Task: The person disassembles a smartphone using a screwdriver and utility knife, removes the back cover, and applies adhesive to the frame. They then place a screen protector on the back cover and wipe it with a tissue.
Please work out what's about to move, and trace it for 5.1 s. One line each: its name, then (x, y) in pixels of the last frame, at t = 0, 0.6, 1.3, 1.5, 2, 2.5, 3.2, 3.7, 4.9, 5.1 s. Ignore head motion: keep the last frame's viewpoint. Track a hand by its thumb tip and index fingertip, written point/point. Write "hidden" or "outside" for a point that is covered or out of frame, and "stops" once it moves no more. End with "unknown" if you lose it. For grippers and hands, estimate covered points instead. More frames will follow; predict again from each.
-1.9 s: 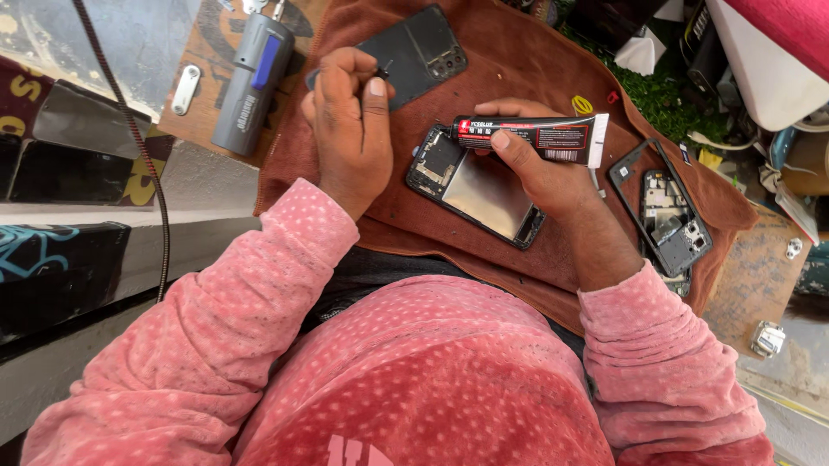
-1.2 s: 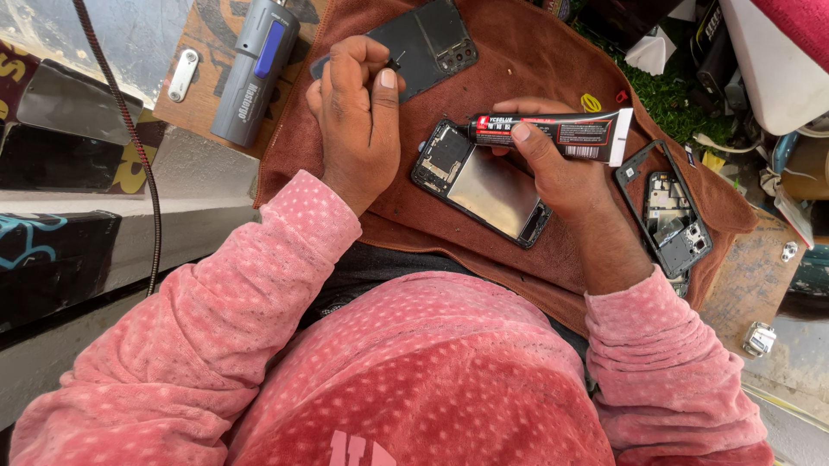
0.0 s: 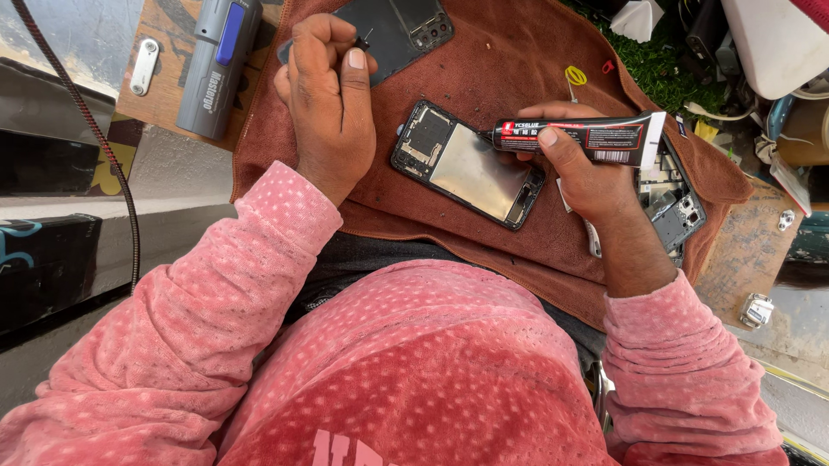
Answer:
black and red adhesive tube: (578, 138) (603, 157) (630, 181) (640, 189) (508, 224) (499, 219) (513, 223) (510, 224) (532, 166) (590, 34)
small black tube cap: (361, 43) (360, 40) (354, 32) (355, 27) (463, 121) (577, 220) (576, 211) (569, 212) (609, 191) (637, 95)
dark phone back cover: (386, 32) (386, 32) (386, 32) (386, 32) (386, 32) (386, 32) (386, 32) (386, 32) (386, 32) (419, 21)
left hand: (354, 55)/(351, 31) (353, 52)/(350, 36) (351, 45)/(348, 32) (355, 37)/(352, 18) (531, 191)/(565, 177) (552, 238)/(572, 232) (558, 292)/(555, 275) (557, 291)/(549, 276) (536, 213)/(534, 188) (432, 77)/outside
right hand: (546, 133)/(531, 116) (572, 152)/(557, 135) (604, 175)/(591, 157) (618, 180)/(601, 161) (579, 230)/(618, 182) (616, 225)/(616, 212) (638, 217)/(612, 199) (630, 217)/(603, 199) (577, 202)/(607, 166) (635, 127)/(702, 86)

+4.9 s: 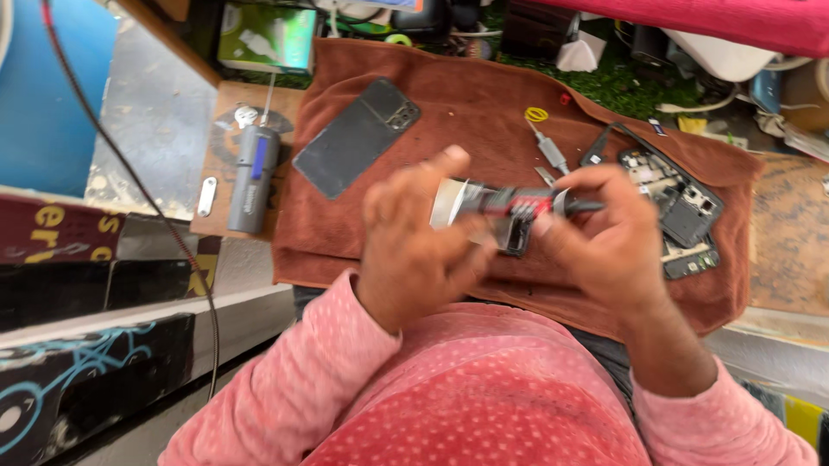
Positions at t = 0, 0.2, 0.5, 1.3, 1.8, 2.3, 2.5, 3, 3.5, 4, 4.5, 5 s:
black and red adhesive tube: (505, 203) (524, 85) stops
small black tube cap: (586, 206) (583, 117) stops
dark phone back cover: (356, 137) (381, 123) (383, 120) (469, 188) (546, 248) (460, 212) (411, 209) (387, 248) (397, 248) (431, 249) (462, 241) (450, 247)
white tissue: (579, 52) (579, 52) (579, 52) (579, 52) (579, 52) (579, 52) (579, 52) (555, 95) (526, 144) (501, 212) (509, 220) (516, 232)
left hand: (482, 244)/(475, 225) (396, 160)/(367, 97) (394, 156)/(355, 75) (442, 217)/(428, 158) (468, 269)/(475, 182) (456, 209)/(461, 185) (411, 202)/(423, 167) (356, 210)/(412, 128) (354, 219)/(415, 133) (426, 243)/(458, 183) (454, 279)/(481, 210) (461, 239)/(472, 187)
right hand: (542, 225)/(560, 188) (578, 147)/(624, 97) (572, 187)/(597, 150) (683, 423)/(621, 348) (574, 254)/(531, 230) (582, 51)/(608, 48) (632, 45)/(635, 57) (631, 17)/(631, 23) (513, 151)/(519, 166) (498, 219)/(508, 206) (496, 212)/(501, 205) (518, 234)/(528, 222)

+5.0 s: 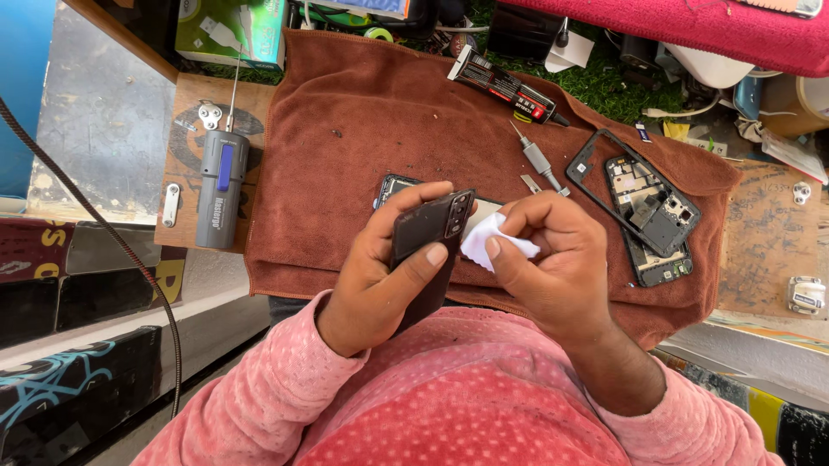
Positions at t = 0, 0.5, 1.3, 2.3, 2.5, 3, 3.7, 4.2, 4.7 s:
dark phone back cover: (425, 256) (437, 251) (444, 246) (451, 319) (435, 221) (435, 213) (433, 208) (423, 211) (429, 213)
opened smartphone body: (434, 202) (434, 202) (434, 202) (434, 202) (434, 202) (411, 217) (413, 211) (404, 214) (407, 217)
white tissue: (492, 241) (495, 237) (495, 238) (569, 32) stops
left hand: (436, 252)/(447, 195) (456, 242)/(463, 224) (457, 246)/(462, 217) (417, 295)/(386, 267) (380, 201)/(352, 159) (369, 230)/(382, 196) (374, 229)/(381, 202) (390, 240)/(377, 201) (388, 241)/(375, 201)
right hand: (494, 243)/(504, 229) (482, 233)/(490, 218) (476, 231)/(488, 231) (556, 370)/(436, 311) (457, 292)/(450, 225) (456, 261)/(447, 209) (456, 256)/(444, 217) (444, 259)/(439, 230) (461, 202)/(484, 213)

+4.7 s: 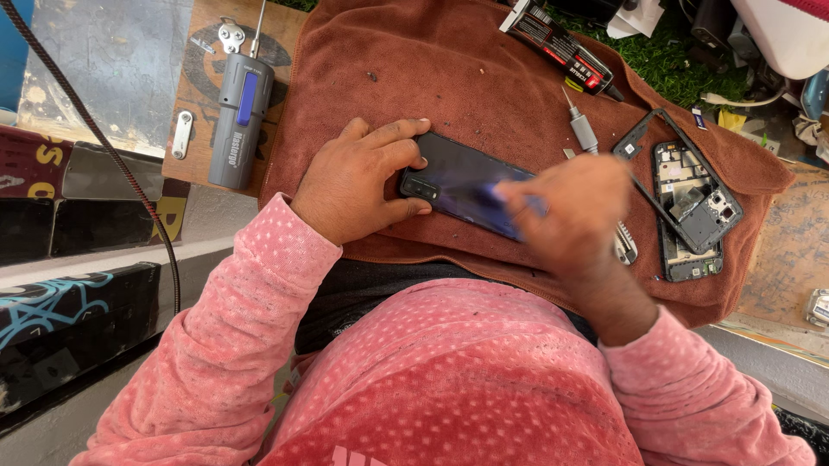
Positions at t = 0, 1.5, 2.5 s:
opened smartphone body: (469, 192) (492, 197) (500, 183)
left hand: (419, 212)/(412, 166) (449, 170)/(430, 157) (463, 150)/(473, 104)
right hand: (507, 180)/(530, 195) (524, 212)/(532, 188) (535, 175)/(566, 128)

